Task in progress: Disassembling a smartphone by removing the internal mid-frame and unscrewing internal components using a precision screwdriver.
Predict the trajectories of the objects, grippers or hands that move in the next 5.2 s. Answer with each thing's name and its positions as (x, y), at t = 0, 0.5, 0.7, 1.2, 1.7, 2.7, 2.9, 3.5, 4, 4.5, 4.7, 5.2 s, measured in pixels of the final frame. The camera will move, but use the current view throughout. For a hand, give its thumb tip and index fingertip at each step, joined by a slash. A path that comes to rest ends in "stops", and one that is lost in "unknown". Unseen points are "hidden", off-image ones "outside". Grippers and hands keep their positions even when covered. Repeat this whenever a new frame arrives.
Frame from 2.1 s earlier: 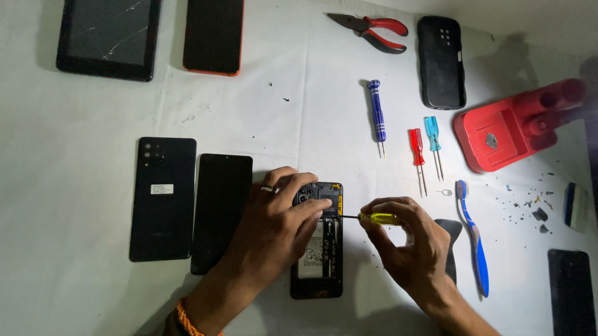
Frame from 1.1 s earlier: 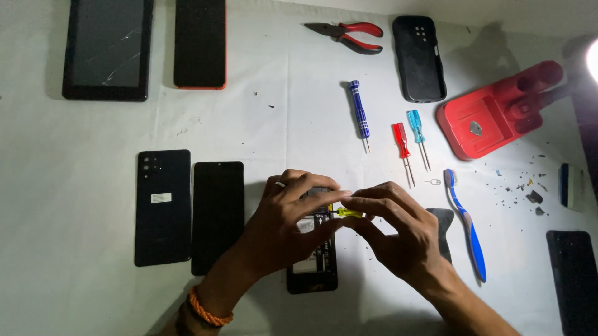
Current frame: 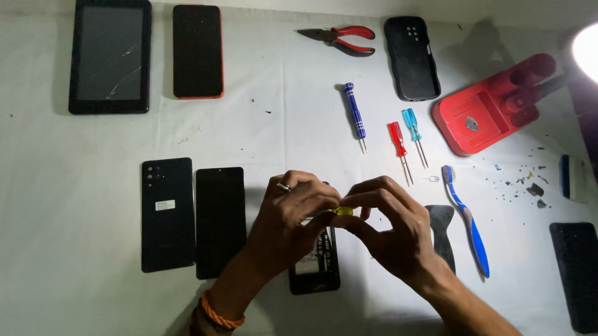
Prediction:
yellow-handled precision screwdriver: (341, 211) (347, 213) (347, 213) (349, 215) (345, 209) (420, 186) (418, 179) (400, 190) (400, 190) (411, 208) (404, 213) (400, 216)
left hand: (339, 212)/(339, 210) (338, 210)/(348, 207) (327, 203)/(334, 214) (333, 203)/(355, 206) (333, 201)/(340, 211) (321, 197)/(331, 178) (308, 189)/(319, 178) (299, 188)/(313, 177) (302, 191)/(315, 180) (360, 232)/(349, 211) (356, 227)/(351, 220) (352, 223)/(351, 222)
right hand: (331, 220)/(344, 205) (336, 223)/(350, 203) (363, 207)/(340, 200) (347, 218)/(341, 203) (351, 210)/(346, 201) (435, 187)/(440, 159) (433, 182)/(428, 173) (406, 186)/(401, 187) (405, 186)/(400, 187) (448, 199)/(434, 196) (441, 206)/(428, 200) (434, 211)/(423, 203)

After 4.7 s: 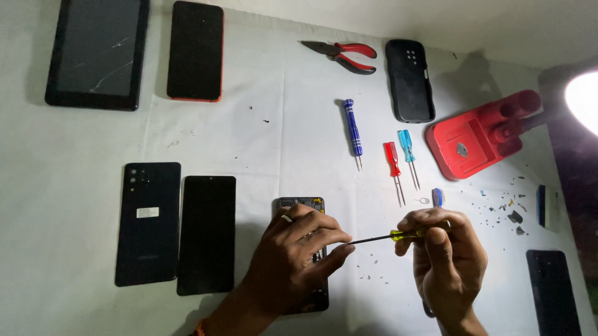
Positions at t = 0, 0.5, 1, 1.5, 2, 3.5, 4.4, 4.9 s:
yellow-handled precision screwdriver: (398, 235) (393, 238) (389, 249) (385, 248) (391, 242) (350, 195) (348, 194) (338, 185)
left hand: (351, 248)/(346, 239) (347, 243)/(345, 242) (345, 243)/(343, 243) (341, 239)/(340, 242) (342, 245)/(346, 241) (306, 224)/(308, 212) (309, 219)/(310, 206) (332, 189)/(337, 190)
right hand: (436, 231)/(422, 224) (429, 236)/(416, 227) (419, 260)/(405, 241) (400, 249)/(404, 241) (420, 245)/(415, 234) (358, 192)/(357, 190) (332, 189)/(354, 191) (322, 188)/(335, 180)

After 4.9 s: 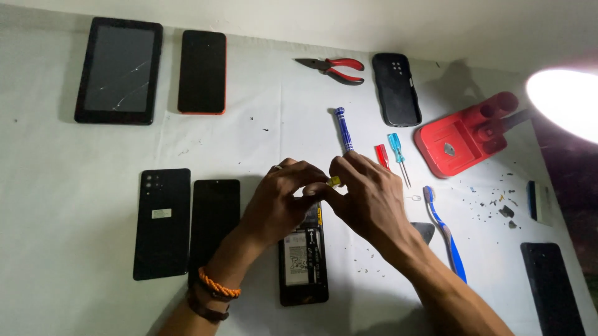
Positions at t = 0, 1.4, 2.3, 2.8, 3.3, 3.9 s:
yellow-handled precision screwdriver: (333, 182) (334, 185) (336, 187) (334, 185) (362, 190) (390, 222)
left hand: (327, 186)/(332, 187) (328, 192)/(336, 186) (329, 192)/(337, 186) (329, 191)/(329, 190) (336, 199)/(339, 175) (310, 181)/(324, 172)
right hand: (318, 185)/(329, 177) (331, 197)/(337, 175) (337, 190)/(332, 184) (331, 194)/(336, 188) (365, 194)/(364, 184) (387, 216)/(386, 216)

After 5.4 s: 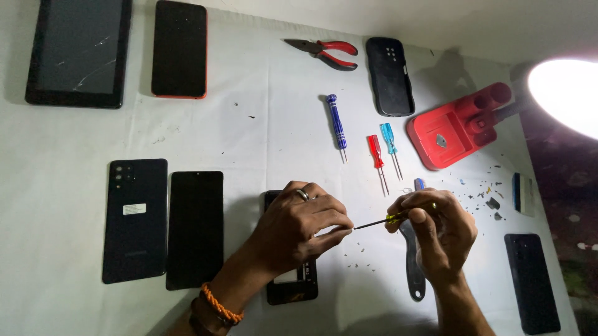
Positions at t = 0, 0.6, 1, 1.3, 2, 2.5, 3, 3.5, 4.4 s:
yellow-handled precision screwdriver: (393, 218) (395, 220) (393, 222) (392, 222) (395, 222) (322, 191) (290, 177) stops
left hand: (350, 229)/(347, 228) (350, 229)/(348, 229) (350, 228)/(347, 230) (350, 231)/(347, 230) (349, 233)/(351, 220) (245, 175)/(252, 165) (240, 176)/(246, 169) (240, 176)/(246, 169) (255, 183)/(264, 173)
right hand: (415, 210)/(406, 204) (420, 215)/(412, 208) (415, 217)/(407, 211) (409, 216)/(404, 211) (414, 219)/(410, 211) (328, 185)/(326, 178) (295, 172)/(294, 166) (294, 173)/(292, 164) (280, 184)/(292, 172)

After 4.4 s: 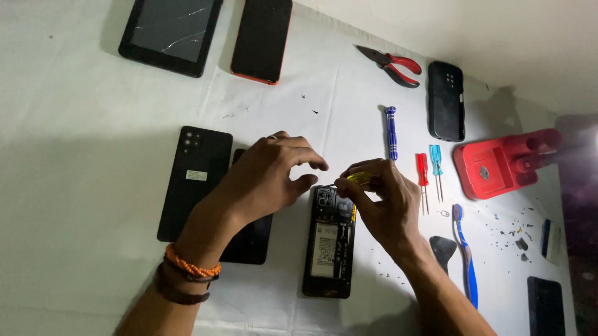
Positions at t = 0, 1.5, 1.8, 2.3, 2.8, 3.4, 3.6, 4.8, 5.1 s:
yellow-handled precision screwdriver: (351, 180) (343, 181) (345, 178) (349, 176) (346, 175) (351, 174) (345, 180) (422, 237) (418, 239)
left hand: (315, 177)/(324, 169) (342, 189)/(347, 181) (335, 184)/(343, 184) (340, 186)/(345, 182) (336, 183)/(342, 185) (346, 187)/(342, 185) (340, 186)/(337, 192) (334, 184)/(344, 176) (334, 184)/(344, 177)
right hand: (338, 183)/(353, 174) (351, 179)/(350, 173) (353, 179)/(351, 172) (345, 181)/(354, 173) (352, 182)/(347, 170) (345, 176)/(348, 168) (344, 184)/(344, 172) (420, 231)/(419, 228) (414, 233)/(413, 230)

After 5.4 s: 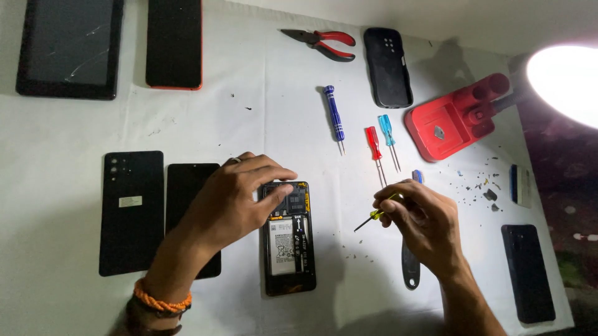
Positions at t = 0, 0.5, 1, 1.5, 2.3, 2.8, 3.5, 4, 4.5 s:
yellow-handled precision screwdriver: (378, 213) (398, 220) (395, 222) (394, 225) (388, 228) (389, 229) (316, 188) (298, 188) (296, 181)
left hand: (292, 192)/(295, 181) (348, 244)/(349, 228) (349, 236)/(346, 237) (347, 238)/(347, 238) (344, 238)/(341, 240) (344, 239)/(344, 236) (251, 177)/(257, 169) (255, 184)/(258, 177) (254, 186)/(258, 177)
right hand: (385, 202)/(381, 202) (437, 213)/(419, 206) (429, 217)/(414, 211) (426, 221)/(410, 212) (414, 230)/(401, 216) (416, 231)/(405, 217) (331, 183)/(326, 175) (308, 180)/(305, 178) (309, 172)/(304, 170)

